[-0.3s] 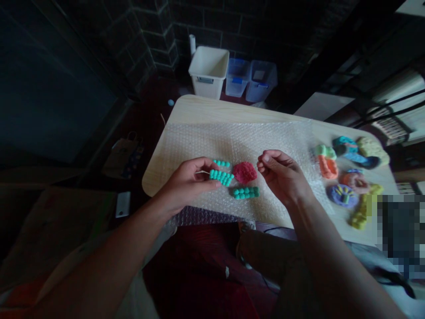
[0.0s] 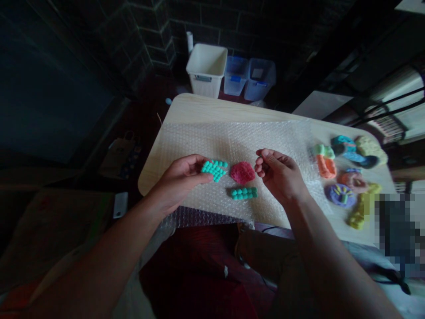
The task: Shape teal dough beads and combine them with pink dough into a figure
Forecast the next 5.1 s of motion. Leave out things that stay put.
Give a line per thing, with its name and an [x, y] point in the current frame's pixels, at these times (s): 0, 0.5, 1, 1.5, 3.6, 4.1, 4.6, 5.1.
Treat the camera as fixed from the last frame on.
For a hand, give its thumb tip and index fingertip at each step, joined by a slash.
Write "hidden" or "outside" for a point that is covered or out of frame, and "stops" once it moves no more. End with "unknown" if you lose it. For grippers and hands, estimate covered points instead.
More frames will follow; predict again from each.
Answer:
teal dough bead cluster: [212, 170] [211, 168] [211, 167] [212, 168] hidden [239, 171] [213, 154] [216, 156]

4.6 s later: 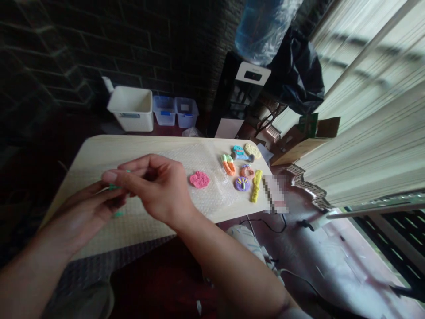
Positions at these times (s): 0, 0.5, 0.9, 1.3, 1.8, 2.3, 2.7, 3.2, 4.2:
teal dough bead cluster: [113, 187] [123, 187] stops
left hand: [132, 192]/[128, 183] [129, 190]/[126, 186] [128, 186]/[126, 184] stops
right hand: [100, 178]/[126, 185] [146, 164]/[154, 168] [149, 160]/[155, 166] [145, 159]/[149, 162] [144, 163]/[149, 162] [142, 164]/[150, 164] [140, 166]/[152, 168] [144, 159]/[148, 163] [149, 165]/[148, 164]

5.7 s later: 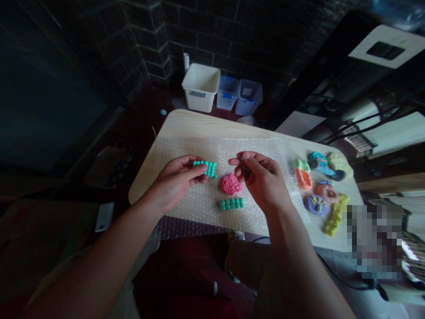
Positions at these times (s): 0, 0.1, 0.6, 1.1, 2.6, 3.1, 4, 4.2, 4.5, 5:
left hand: [211, 168]/[205, 164] [211, 168]/[205, 164] [212, 168]/[204, 164] [212, 169]/[204, 164] [216, 172]/[211, 170] [217, 173]/[212, 170] [218, 172]/[210, 170] [218, 172]/[209, 170] stops
right hand: [242, 153]/[239, 159] [243, 151]/[241, 162] [241, 154]/[239, 161] [236, 158]/[235, 154] [237, 160]/[234, 159] [237, 157]/[235, 163] [223, 168]/[225, 164] [221, 170]/[222, 164] stops

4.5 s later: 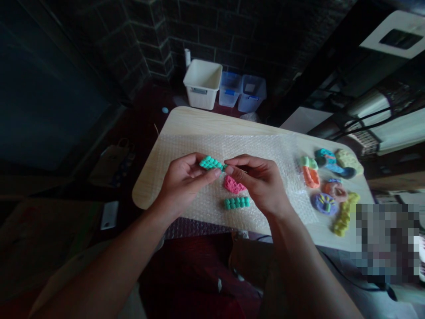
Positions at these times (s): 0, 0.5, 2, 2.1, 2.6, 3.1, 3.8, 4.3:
teal dough bead cluster: [212, 163] [211, 163] [212, 164] [212, 164] [210, 193] stops
left hand: [224, 172]/[214, 168] [226, 173]/[213, 168] [227, 173]/[212, 168] [227, 172]/[214, 168] [184, 176]/[184, 168] [193, 184]/[197, 184] [209, 182]/[208, 191] [210, 183]/[207, 191]
right hand: [224, 170]/[225, 164] [226, 169]/[226, 162] [226, 168]/[226, 163] [225, 172]/[226, 161] [215, 186]/[215, 183] [210, 183]/[208, 180] [210, 186]/[204, 188] [223, 177]/[225, 178]

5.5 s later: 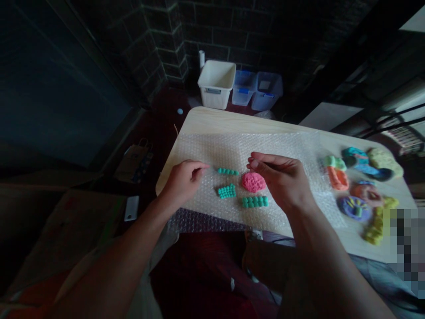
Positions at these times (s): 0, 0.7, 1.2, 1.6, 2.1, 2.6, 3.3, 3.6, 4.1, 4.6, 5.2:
teal dough bead cluster: [226, 191] [226, 191] [226, 191] [226, 191] [229, 185] [229, 180] [230, 179] [231, 178] [206, 154] [225, 192] [223, 194]
left hand: [206, 170]/[211, 168] [209, 180]/[214, 181] [208, 181]/[214, 178] [225, 197]/[221, 191] [225, 191]/[224, 183] [229, 187]/[223, 177] [231, 186]/[224, 174] [231, 185]/[226, 173] [207, 157]/[200, 145] [225, 198]/[224, 188] [217, 195]/[215, 184]
right hand: [250, 161]/[252, 156] [253, 159]/[257, 158] [254, 161]/[262, 162] [273, 143]/[270, 169] [263, 150]/[262, 155] [263, 156]/[266, 163] [265, 148]/[266, 165] [261, 152]/[260, 152] [258, 155]/[260, 163] [256, 159]/[254, 155] [250, 171]/[246, 171]

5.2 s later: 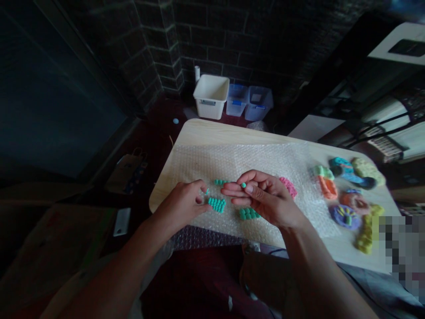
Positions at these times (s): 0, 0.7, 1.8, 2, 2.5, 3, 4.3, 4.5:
small teal dough bead: [207, 191] [207, 191] hidden hidden [224, 191] hidden hidden hidden
left hand: [212, 208]/[210, 196] [209, 203]/[205, 196] [230, 192]/[230, 201] [230, 194]/[233, 200] [228, 190]/[229, 196] [220, 184]/[219, 185] [217, 179]/[215, 175] [217, 181]/[215, 181]
right hand: [244, 185]/[239, 184] [248, 176]/[246, 175] [222, 196]/[217, 195] [222, 196]/[217, 195] [224, 193]/[217, 193] [228, 191]/[225, 180] [240, 176]/[236, 186] [237, 178]/[238, 195]

